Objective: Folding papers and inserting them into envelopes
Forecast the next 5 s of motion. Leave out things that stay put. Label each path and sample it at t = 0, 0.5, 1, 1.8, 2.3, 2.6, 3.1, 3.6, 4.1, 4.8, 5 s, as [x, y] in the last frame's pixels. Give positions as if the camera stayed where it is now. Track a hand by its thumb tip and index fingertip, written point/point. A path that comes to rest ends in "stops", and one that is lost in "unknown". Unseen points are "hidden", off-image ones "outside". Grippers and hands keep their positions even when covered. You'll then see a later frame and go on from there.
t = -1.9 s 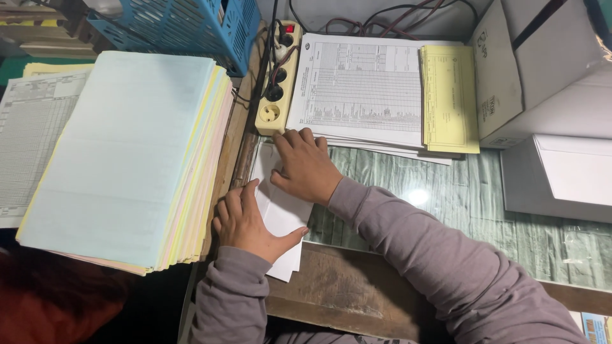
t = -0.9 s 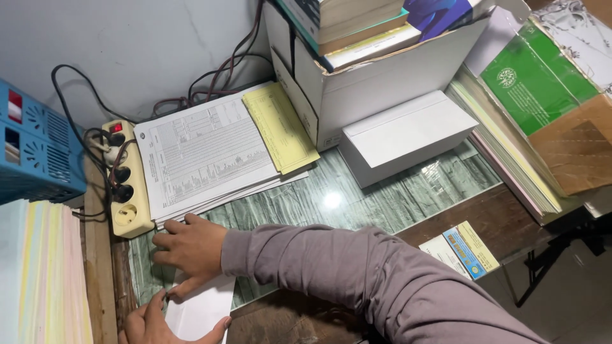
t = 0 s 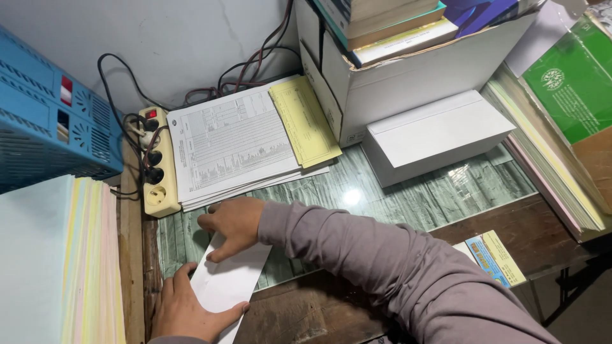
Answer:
bundle of white envelopes: [228, 279] [213, 282] [274, 212] [257, 188] [233, 246] [191, 257] [185, 268] [184, 271] [182, 270] [172, 275] [172, 275]
left hand: [246, 301]/[192, 267] [195, 307]/[184, 277] [240, 232]/[236, 230] [257, 236]/[233, 205] [281, 262]/[238, 211] [226, 275]/[158, 214] [211, 265]/[158, 247] [207, 256]/[154, 233] [219, 284]/[184, 240] [309, 262]/[302, 259] [309, 263]/[299, 267]
right hand: [208, 264]/[210, 232] [240, 246]/[230, 248] [325, 188]/[334, 183] [307, 211]/[319, 200] [296, 293]/[295, 287] [298, 283]/[284, 262] [294, 272]/[283, 252] [295, 272]/[280, 249] [294, 274]/[277, 250] [319, 182]/[319, 178] [317, 182]/[315, 170]

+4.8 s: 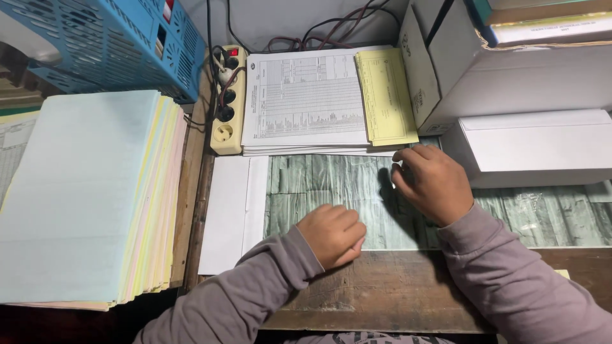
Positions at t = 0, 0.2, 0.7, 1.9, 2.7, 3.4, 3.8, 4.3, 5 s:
white envelope: [540, 141] [540, 141] [540, 141] [350, 269] [334, 189] [346, 196] [346, 197] [342, 204] [322, 193]
left hand: [361, 241]/[354, 236] [362, 243]/[351, 243] [361, 245]/[345, 252] [332, 258]/[350, 251] [335, 199]/[332, 188] [336, 192]/[334, 197] [338, 199]/[332, 192] [358, 225]/[301, 154] [337, 220]/[292, 152]
right hand: [395, 166]/[397, 162] [391, 165]/[391, 152] [483, 194]/[501, 131] [379, 262]/[354, 203] [361, 218]/[367, 169] [389, 189]/[406, 167] [370, 208]/[368, 198] [365, 221]/[343, 206] [405, 189]/[398, 177]

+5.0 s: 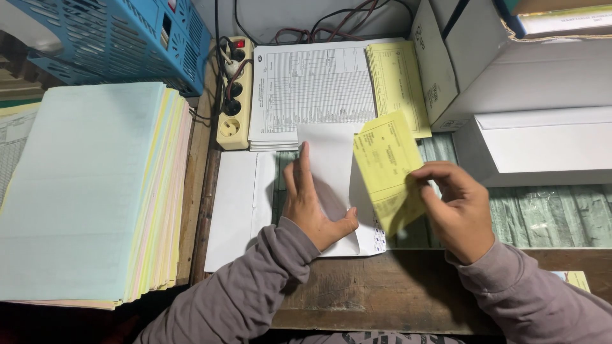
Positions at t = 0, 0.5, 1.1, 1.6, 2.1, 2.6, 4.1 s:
white envelope: [337, 189] [339, 198] [341, 194] [342, 193] [341, 192] [325, 184] [246, 216]
folded yellow paper slip: [390, 173] [403, 76] [369, 109] [378, 98] [396, 87] [398, 94] [398, 94]
left hand: [351, 216]/[305, 146] [354, 218]/[310, 151] [353, 215]/[312, 146] [353, 215]/[314, 147] [352, 214]/[312, 146] [347, 203]/[309, 164] [268, 219]/[243, 190]
right hand: [422, 186]/[415, 173] [433, 104]/[420, 77] [418, 163]/[388, 132] [411, 138]/[408, 130] [388, 138]/[392, 125] [374, 146]/[364, 165] [343, 187]/[320, 175]

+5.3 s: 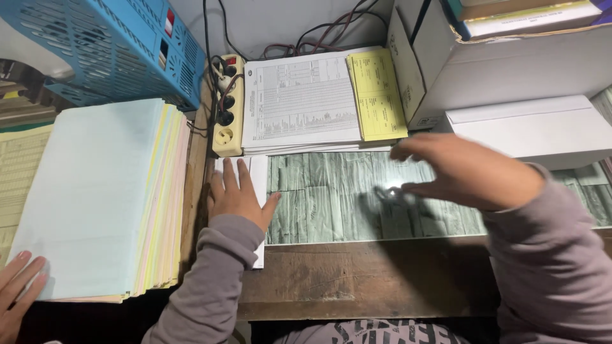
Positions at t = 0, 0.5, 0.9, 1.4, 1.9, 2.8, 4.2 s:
white envelope: [531, 129] [524, 131] [410, 182] [340, 217] [336, 194] [341, 187] [355, 190]
left hand: [277, 193]/[239, 161] [357, 229]/[359, 205] [320, 197]/[354, 185] [334, 224]/[349, 188] [264, 175]/[321, 168] [341, 195]/[344, 194] [321, 183]/[323, 211]
right hand: [410, 194]/[392, 162] [535, 163]/[515, 141] [415, 198]/[418, 193] [395, 197]/[371, 169] [387, 184]/[385, 171] [386, 177]/[384, 161] [381, 196]/[372, 190]

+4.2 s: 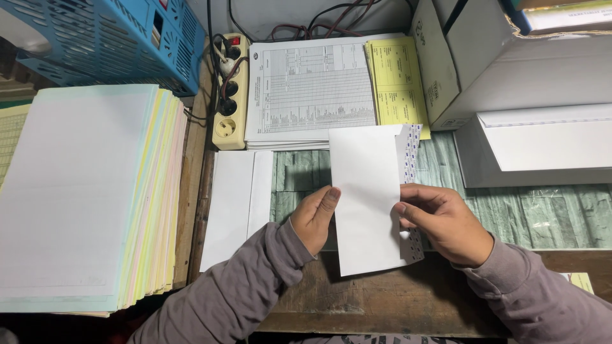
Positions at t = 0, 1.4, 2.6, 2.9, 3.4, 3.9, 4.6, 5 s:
white envelope: [373, 201] [369, 191] [338, 183] [340, 182] [341, 181] [326, 175] [271, 193] [244, 215]
folded yellow paper slip: hidden [409, 186] [379, 102] [387, 105] [396, 88] stops
left hand: [333, 190]/[334, 220] [332, 185]/[327, 214] [324, 182]/[300, 154] [326, 181]/[302, 152] [326, 180]/[307, 151] [313, 177]/[287, 141] [303, 225]/[253, 150] [268, 228]/[232, 187]
right hand: [398, 207]/[388, 199] [414, 199]/[415, 192] [387, 151]/[375, 126] [411, 163]/[384, 145] [397, 141]/[394, 131] [373, 149]/[354, 161] [360, 191]/[327, 160] [351, 182]/[325, 162]

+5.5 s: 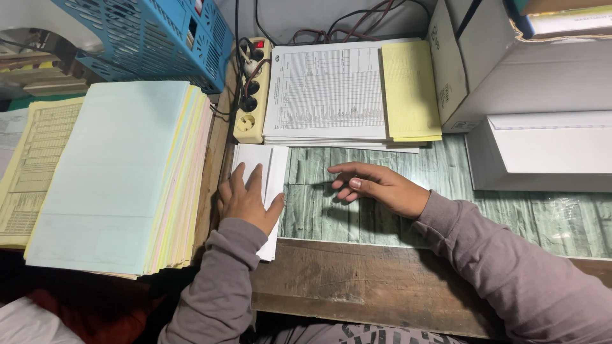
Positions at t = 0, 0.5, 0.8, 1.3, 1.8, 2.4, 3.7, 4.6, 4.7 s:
white envelope: [555, 143] [555, 143] [555, 143] [555, 143] [579, 138] [578, 139] [563, 142] [361, 185] [357, 188]
left hand: [281, 197]/[259, 168] [347, 216]/[329, 197] [365, 214]/[350, 222] [365, 218]/[350, 224] [367, 218]/[349, 224] [366, 219]/[349, 225] [365, 220]/[348, 225] [351, 180]/[351, 166] [352, 182]/[350, 164]
right hand: [352, 180]/[331, 170] [354, 199]/[351, 194] [482, 151]/[482, 134] [498, 181]/[510, 147] [517, 175]/[511, 143] [521, 172]/[502, 155] [531, 149]/[548, 133] [371, 183]/[376, 129] [361, 195]/[359, 139]

